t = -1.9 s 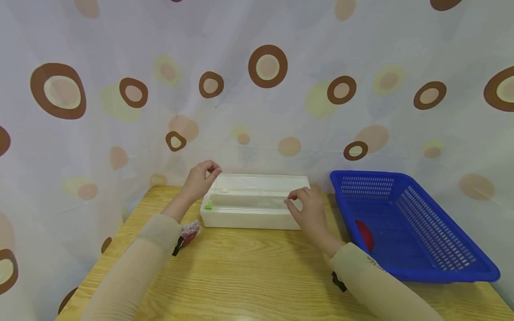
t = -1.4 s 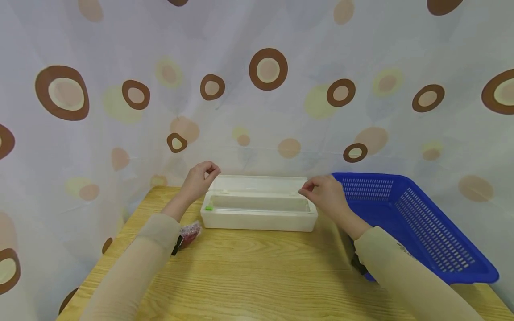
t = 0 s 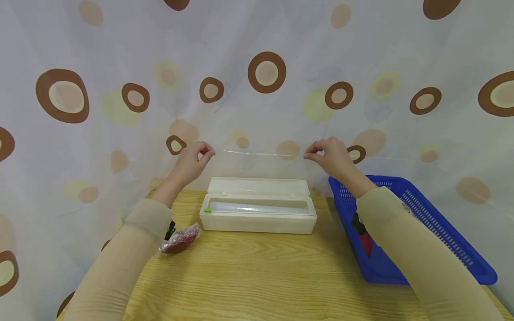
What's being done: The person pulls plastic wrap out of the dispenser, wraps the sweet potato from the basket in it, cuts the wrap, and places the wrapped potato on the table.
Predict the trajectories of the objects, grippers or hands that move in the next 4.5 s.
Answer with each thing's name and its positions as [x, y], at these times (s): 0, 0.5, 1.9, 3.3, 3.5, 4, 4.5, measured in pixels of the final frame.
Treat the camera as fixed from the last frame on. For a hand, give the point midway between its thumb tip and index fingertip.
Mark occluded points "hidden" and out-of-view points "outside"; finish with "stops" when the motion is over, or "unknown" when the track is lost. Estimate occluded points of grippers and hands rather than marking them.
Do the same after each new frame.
clear plastic wrap sheet: [259, 173] [258, 167] [259, 166] [260, 171] [261, 175] [259, 189] [259, 212]
left hand: [225, 154] [222, 144] [223, 140] [221, 150] [218, 155] [211, 176] [207, 211]
right hand: [313, 156] [312, 145] [315, 142] [320, 154] [322, 160] [327, 185] [331, 213]

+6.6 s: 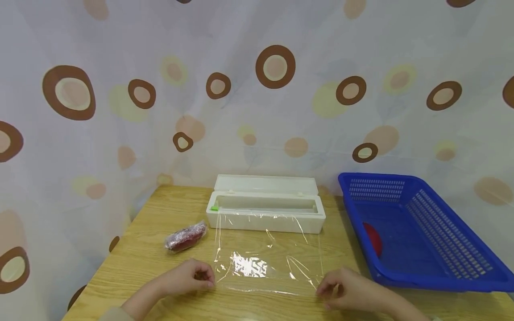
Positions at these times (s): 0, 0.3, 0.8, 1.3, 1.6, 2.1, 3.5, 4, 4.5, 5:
red sweet potato: [373, 239] [373, 239] [373, 239] [373, 239] [373, 239] [373, 239] [378, 242] [387, 232] [398, 222] [409, 210]

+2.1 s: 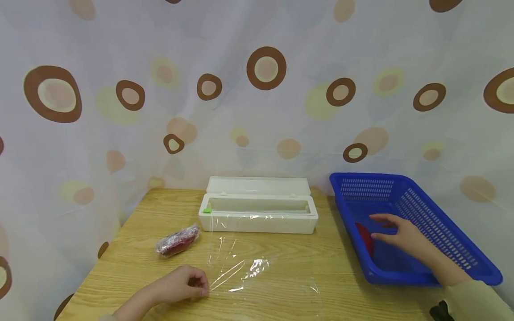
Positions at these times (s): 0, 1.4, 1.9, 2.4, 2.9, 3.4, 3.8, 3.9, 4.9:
red sweet potato: [365, 239] [370, 240] [378, 230] [387, 219] [397, 208] [389, 185] [370, 178] [362, 178] [290, 211]

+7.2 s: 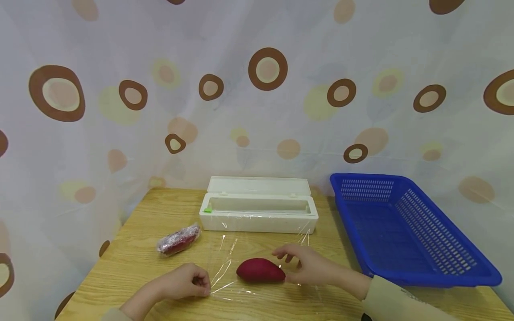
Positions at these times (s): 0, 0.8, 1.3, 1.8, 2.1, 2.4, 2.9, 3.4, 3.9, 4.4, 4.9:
clear plastic wrap sheet: [261, 255] [261, 255] [261, 255] [261, 256] [260, 254] [261, 253] [261, 247] stops
left hand: [220, 287] [219, 288] [220, 288] [219, 288] [219, 286] [219, 280] [219, 266] [222, 261] [223, 260] [222, 259] [224, 241]
right hand: [287, 263] [318, 293] [322, 302] [321, 298] [320, 292] [319, 277] [319, 260] [314, 257] [295, 254] [273, 268] [272, 260]

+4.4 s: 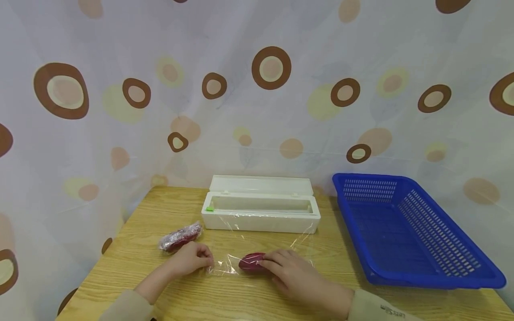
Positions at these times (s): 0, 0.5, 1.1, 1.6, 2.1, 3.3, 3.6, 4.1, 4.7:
red sweet potato: [260, 263] [260, 261] [261, 259] [262, 258] [261, 255] [259, 247] [259, 245] [257, 240] [258, 237]
clear plastic wrap sheet: [261, 245] [261, 243] [261, 241] [262, 239] [261, 237] [260, 233] [260, 232] stops
left hand: [224, 257] [226, 240] [232, 229] [262, 249] [266, 252] [263, 237] [262, 235] [263, 234] [259, 232]
right hand: [274, 267] [273, 260] [273, 255] [274, 253] [276, 251] [274, 243] [274, 239] [274, 235] [273, 233]

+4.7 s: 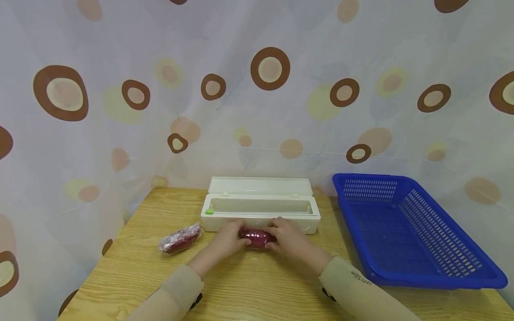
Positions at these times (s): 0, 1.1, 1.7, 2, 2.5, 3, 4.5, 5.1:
clear plastic wrap sheet: [259, 229] [255, 231] [254, 232] [254, 231] [242, 236] stops
left hand: [259, 232] [243, 215] [223, 203] [222, 204] stops
right hand: [273, 234] [273, 233] [273, 233] [271, 232] [253, 217] [232, 207] [223, 209] [228, 210]

